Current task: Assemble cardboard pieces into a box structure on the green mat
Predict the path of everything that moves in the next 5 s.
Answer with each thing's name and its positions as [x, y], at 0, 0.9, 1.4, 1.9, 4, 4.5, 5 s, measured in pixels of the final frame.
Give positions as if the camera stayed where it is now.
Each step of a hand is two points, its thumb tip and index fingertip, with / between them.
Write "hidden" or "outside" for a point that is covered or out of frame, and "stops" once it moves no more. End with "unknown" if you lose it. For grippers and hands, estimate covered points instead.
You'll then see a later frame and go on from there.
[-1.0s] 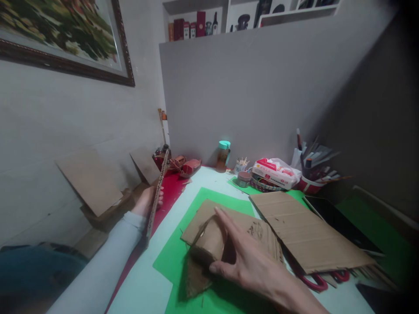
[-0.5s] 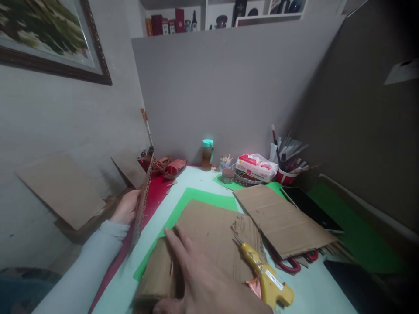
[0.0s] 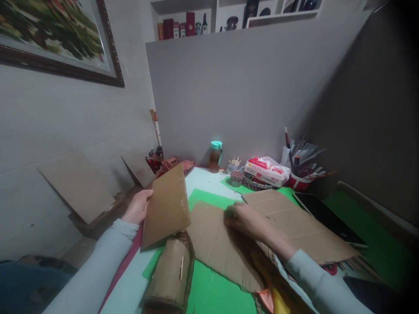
small taped cardboard panel: [167, 208] [169, 179] [170, 183] [164, 181] hidden hidden [205, 208]
torn printed cardboard sheet: [223, 244] [219, 237] [217, 235] hidden [202, 220] [198, 208] [178, 165]
yellow glue gun: [276, 298] [276, 298] hidden hidden [239, 260] [255, 268] hidden
left hand: [152, 184]/[154, 185] [152, 183]/[153, 182] [153, 187]/[154, 186] [148, 186]/[148, 184] [178, 191]/[182, 199] [173, 188]/[176, 186] [151, 177]/[156, 178]
right hand: [227, 220]/[228, 215] [214, 212]/[215, 206] [205, 210]/[206, 207] unknown

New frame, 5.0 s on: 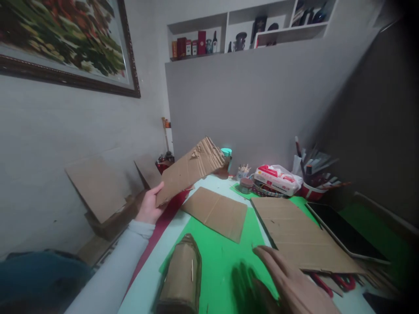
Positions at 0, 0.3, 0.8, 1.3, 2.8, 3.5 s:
small taped cardboard panel: [216, 212] [214, 210] [222, 222] [229, 238] [249, 245] [249, 245]
torn printed cardboard sheet: [191, 170] [189, 174] [197, 179] [193, 178] [206, 188] [277, 235]
left hand: [166, 181]/[169, 182] [168, 184]/[173, 185] [170, 184]/[173, 185] [166, 183]/[169, 183] [173, 185]/[174, 179] [202, 229]/[197, 210]
right hand: [264, 275]/[251, 251] [224, 234]/[226, 224] [257, 250]/[245, 249] [208, 260]/[206, 261] [265, 198]/[252, 205] unknown

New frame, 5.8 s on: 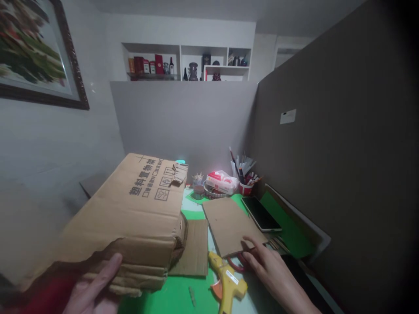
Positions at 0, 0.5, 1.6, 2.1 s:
torn printed cardboard sheet: [124, 222] [117, 214] [123, 218] [127, 222]
large plain cardboard sheet: [232, 225] [235, 222] [213, 200] [212, 208]
left hand: [126, 254]/[108, 232] [119, 243]/[113, 225] [121, 236]/[116, 222] [128, 244]/[120, 226]
right hand: [245, 249]/[240, 240] [250, 233]/[250, 236] [235, 198]/[238, 201] [255, 263]/[243, 263]

